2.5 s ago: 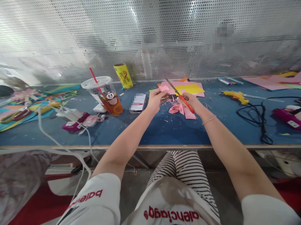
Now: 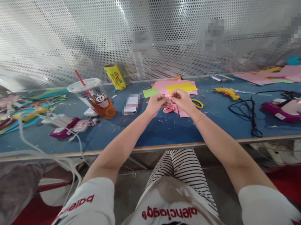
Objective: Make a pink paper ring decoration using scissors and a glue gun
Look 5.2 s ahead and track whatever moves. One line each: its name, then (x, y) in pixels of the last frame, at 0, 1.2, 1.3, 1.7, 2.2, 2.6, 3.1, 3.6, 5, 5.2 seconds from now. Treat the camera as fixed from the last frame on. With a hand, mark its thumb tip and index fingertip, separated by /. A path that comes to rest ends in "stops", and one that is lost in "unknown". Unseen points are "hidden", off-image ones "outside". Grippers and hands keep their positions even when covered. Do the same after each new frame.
right hand: (172, 99)/(172, 98) (171, 99)/(170, 98) (171, 98)/(171, 98) (172, 99)/(174, 98) (172, 99)/(173, 98) (171, 99)/(170, 100) (171, 100)/(166, 100) (172, 98)/(171, 100) (172, 94)/(174, 98) (173, 95)/(175, 98)

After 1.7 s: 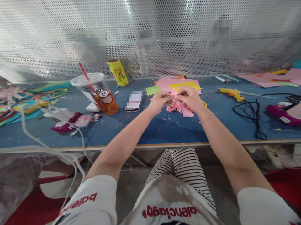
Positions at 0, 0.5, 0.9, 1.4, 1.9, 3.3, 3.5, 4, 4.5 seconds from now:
left hand: (175, 96)/(174, 98) (175, 96)/(174, 98) (174, 95)/(171, 98) (172, 92)/(170, 96) (174, 93)/(170, 99) (176, 95)/(175, 99) (176, 95)/(176, 95) (172, 94)/(172, 90) (172, 94)/(172, 89)
right hand: (176, 97)/(179, 96) (177, 97)/(178, 96) (176, 97)/(175, 98) (176, 98)/(170, 98) (177, 96)/(176, 98) (177, 92)/(179, 96) (178, 93)/(179, 96) (177, 95)/(178, 93) (176, 93)/(177, 93)

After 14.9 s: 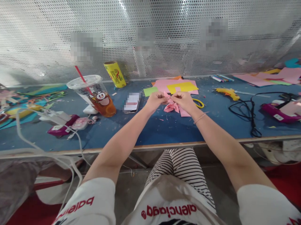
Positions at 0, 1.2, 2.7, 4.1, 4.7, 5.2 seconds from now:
folded pink paper petal: (168, 96) (179, 91) stops
bunch of pink paper petals: (172, 108) (173, 104) (167, 105) (166, 106) (165, 110) (168, 113)
left hand: (171, 98)/(169, 98) (170, 111)/(169, 104) (154, 102)/(157, 102) (161, 101)/(164, 103) (161, 104)/(164, 104) (167, 110)/(171, 112)
right hand: (171, 98)/(171, 100) (178, 99)/(177, 96) (177, 103)/(172, 100) (176, 107)/(173, 106) (176, 103)/(173, 101) (177, 103)/(174, 102)

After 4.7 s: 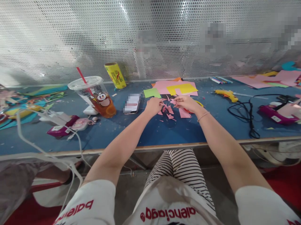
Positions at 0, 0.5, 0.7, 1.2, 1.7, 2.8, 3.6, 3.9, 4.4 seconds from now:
folded pink paper petal: (170, 110) (170, 111) (170, 111) (169, 110) (168, 109) (164, 98) (168, 102) (168, 101) (164, 98)
left hand: (161, 106)/(163, 106) (166, 111)/(171, 113) (167, 111)/(170, 112) (163, 107)/(167, 108) (163, 106)/(167, 106) (167, 99)/(166, 99) (172, 103)/(170, 102) (169, 101)/(169, 101) (166, 98)/(167, 100)
right hand: (176, 104)/(173, 102) (177, 104)/(173, 103) (178, 104)/(174, 103) (172, 112)/(169, 110) (173, 110)/(169, 109) (170, 105)/(164, 106) (171, 105)/(174, 106) (173, 103)/(174, 104) (204, 94)/(208, 90)

